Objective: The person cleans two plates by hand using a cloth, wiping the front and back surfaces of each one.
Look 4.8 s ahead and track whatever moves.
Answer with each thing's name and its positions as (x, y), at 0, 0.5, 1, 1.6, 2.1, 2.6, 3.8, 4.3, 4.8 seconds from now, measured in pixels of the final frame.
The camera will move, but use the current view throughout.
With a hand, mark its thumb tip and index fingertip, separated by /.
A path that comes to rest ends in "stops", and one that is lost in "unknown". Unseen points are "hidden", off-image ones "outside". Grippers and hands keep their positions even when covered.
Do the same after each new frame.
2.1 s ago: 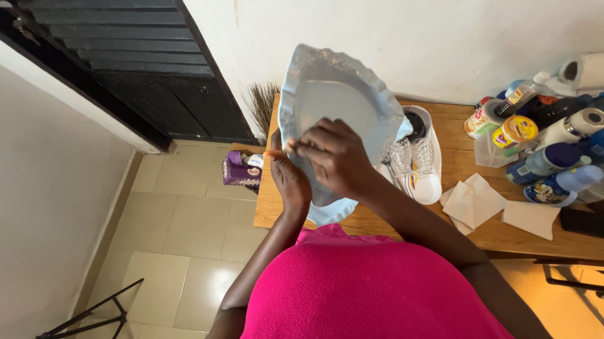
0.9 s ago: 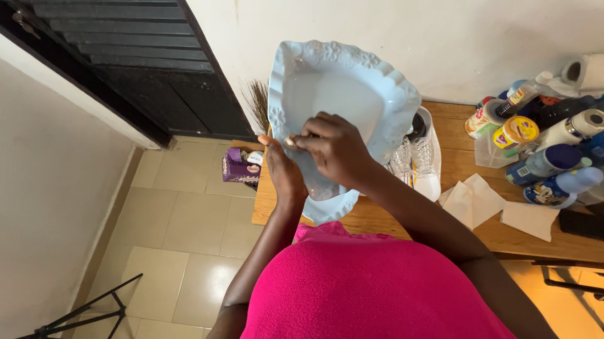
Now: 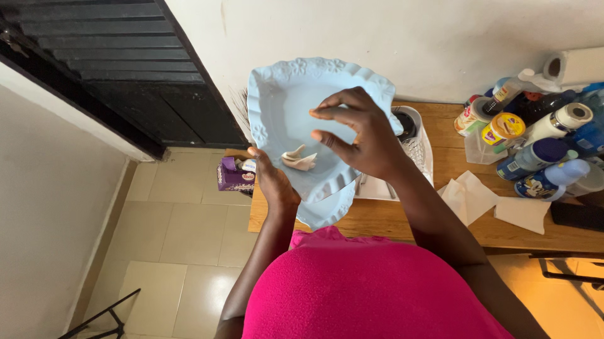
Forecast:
light blue triangular plate: (317, 121) (313, 119) (308, 123) (309, 125) (312, 126) (312, 129) (303, 131) (287, 147) (286, 149)
small crumpled white wiping cloth: (298, 159) (298, 159) (298, 159) (298, 159) (298, 159) (298, 159) (267, 156) (289, 79) (278, 103)
left hand: (248, 152)/(265, 136) (247, 155)/(272, 135) (240, 153)/(261, 139) (241, 154)/(262, 142) (243, 156)/(268, 142) (245, 157)/(266, 151) (245, 162)/(259, 149) (232, 173)/(252, 155) (237, 172)/(259, 166)
right hand: (311, 143)/(310, 118) (335, 173)/(333, 147) (341, 226)/(348, 193) (340, 239)/(354, 210) (321, 218)/(339, 199) (294, 203)/(313, 194) (279, 163)/(266, 155) (299, 84)/(293, 78) (281, 113)/(278, 108)

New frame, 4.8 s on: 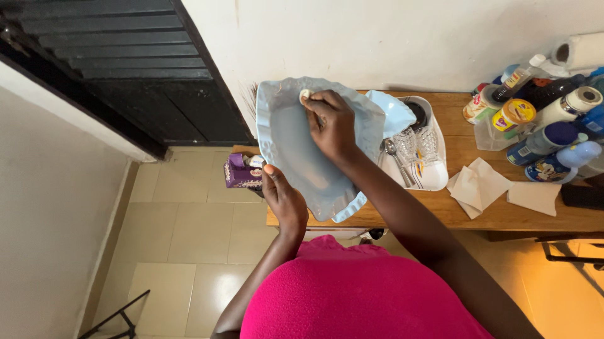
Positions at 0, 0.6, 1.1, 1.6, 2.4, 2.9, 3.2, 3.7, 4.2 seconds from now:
light blue triangular plate: (315, 143) (301, 145) (307, 146) (302, 153) (300, 150) (306, 149) (297, 149) (301, 149) (303, 153)
small crumpled white wiping cloth: (305, 96) (294, 94) (282, 96) (298, 83) (332, 88) (285, 101) (334, 89) (307, 90) (300, 85)
left hand: (268, 168)/(287, 162) (256, 173)/(277, 179) (261, 179)/(280, 171) (268, 185)/(276, 168) (268, 188)/(277, 172) (278, 184)/(282, 172) (271, 188)/(275, 169) (278, 183)/(279, 168) (277, 185)/(282, 168)
right hand: (308, 106)/(305, 101) (298, 105)/(298, 77) (283, 103)/(274, 88) (295, 96)/(299, 78) (332, 99)/(330, 84) (284, 116)/(283, 108) (329, 93)/(333, 86) (306, 100)/(307, 93) (299, 94)/(301, 89)

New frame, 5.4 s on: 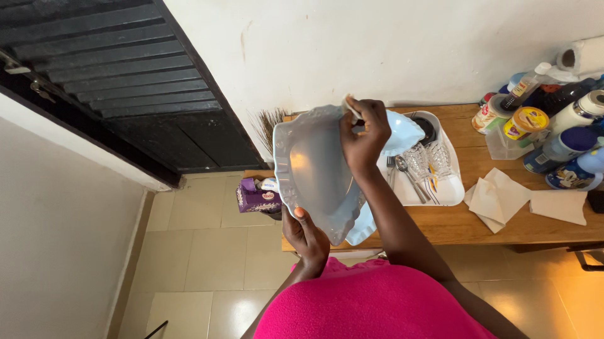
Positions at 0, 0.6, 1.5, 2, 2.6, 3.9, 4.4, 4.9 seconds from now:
light blue triangular plate: (319, 169) (323, 160) (315, 162) (311, 159) (291, 154) (294, 154) (297, 150) (300, 152)
small crumpled white wiping cloth: (350, 105) (295, 134) (348, 114) (294, 123) (341, 116) (334, 119) (334, 120) (359, 109)
left hand: (297, 210)/(296, 186) (298, 206)/(293, 186) (297, 207)/(293, 185) (290, 212)/(281, 190) (272, 208)/(266, 189) (265, 197)/(267, 179) (268, 191)/(281, 185) (269, 195)/(275, 180)
right hand: (347, 113)/(346, 98) (295, 151)/(294, 138) (344, 118)/(347, 114) (303, 138)/(295, 130) (345, 124)/(342, 117) (337, 128)/(333, 122) (341, 129)/(335, 122) (362, 115)/(360, 108)

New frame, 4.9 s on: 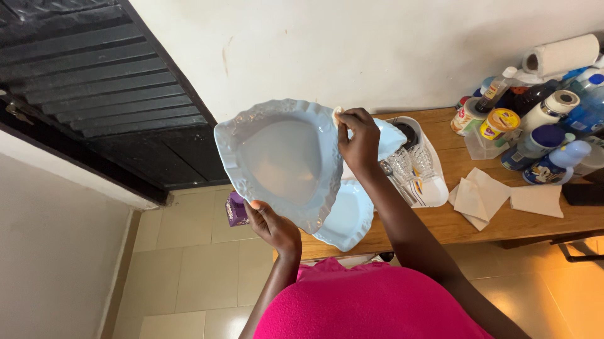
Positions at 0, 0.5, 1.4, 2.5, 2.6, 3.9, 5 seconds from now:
light blue triangular plate: (281, 160) (285, 160) (293, 164) (295, 168) (297, 168) (296, 168) (301, 169)
small crumpled white wiping cloth: (337, 116) (325, 121) (344, 118) (347, 120) (342, 117) (328, 133) (343, 121)
left hand: (253, 204)/(259, 188) (256, 201)/(262, 186) (258, 200)/(267, 187) (259, 199)/(274, 199) (263, 202)/(271, 190) (269, 200)/(266, 184) (270, 197)/(269, 183)
right hand: (341, 122)/(338, 115) (330, 131)/(324, 124) (348, 125)/(345, 119) (351, 125)/(348, 118) (346, 124)/(343, 115) (332, 141)/(328, 133) (343, 127)/(342, 117)

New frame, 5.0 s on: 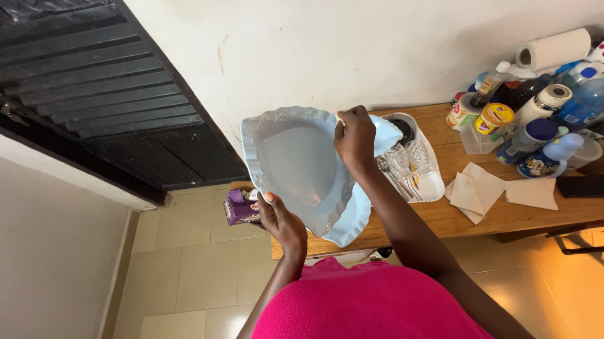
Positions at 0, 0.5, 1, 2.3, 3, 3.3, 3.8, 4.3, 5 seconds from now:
light blue triangular plate: (298, 166) (293, 164) (299, 165) (302, 170) (296, 167) (299, 167) (305, 162) (327, 148) (319, 151)
small crumpled white wiping cloth: (340, 118) (327, 127) (333, 115) (333, 119) (311, 130) (300, 135) (285, 179) (307, 170) (324, 183)
left hand: (268, 194)/(267, 180) (265, 195)/(266, 179) (271, 195)/(272, 184) (272, 198)/(267, 186) (267, 195)/(261, 186) (270, 198)/(259, 189) (266, 188)/(280, 189) (283, 177)/(300, 188) (273, 175)/(282, 164)
right hand: (340, 123)/(338, 113) (328, 136)/(324, 128) (334, 117)/(332, 109) (337, 120)/(335, 119) (321, 141)/(317, 137) (305, 145)/(301, 141) (296, 191)/(287, 187) (315, 187)/(307, 180) (336, 192)/(325, 190)

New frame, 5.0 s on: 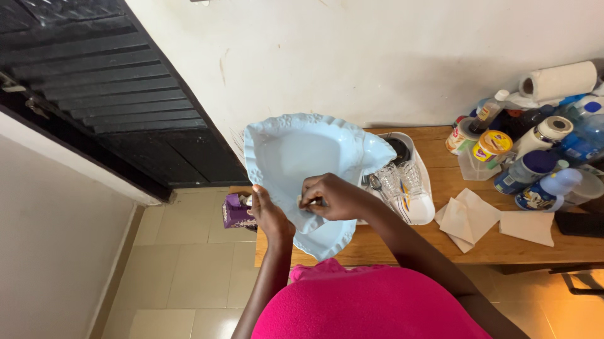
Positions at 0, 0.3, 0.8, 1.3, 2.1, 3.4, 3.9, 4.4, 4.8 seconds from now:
small crumpled white wiping cloth: (301, 200) (296, 193) (309, 201) (332, 158) (337, 165) (340, 138) (349, 136) stops
right hand: (312, 210)/(301, 206) (303, 205)/(294, 201) (320, 209)/(312, 208) (340, 168)/(335, 168) (347, 176)/(338, 172) (339, 146)/(339, 143) (347, 143)/(347, 130) stops

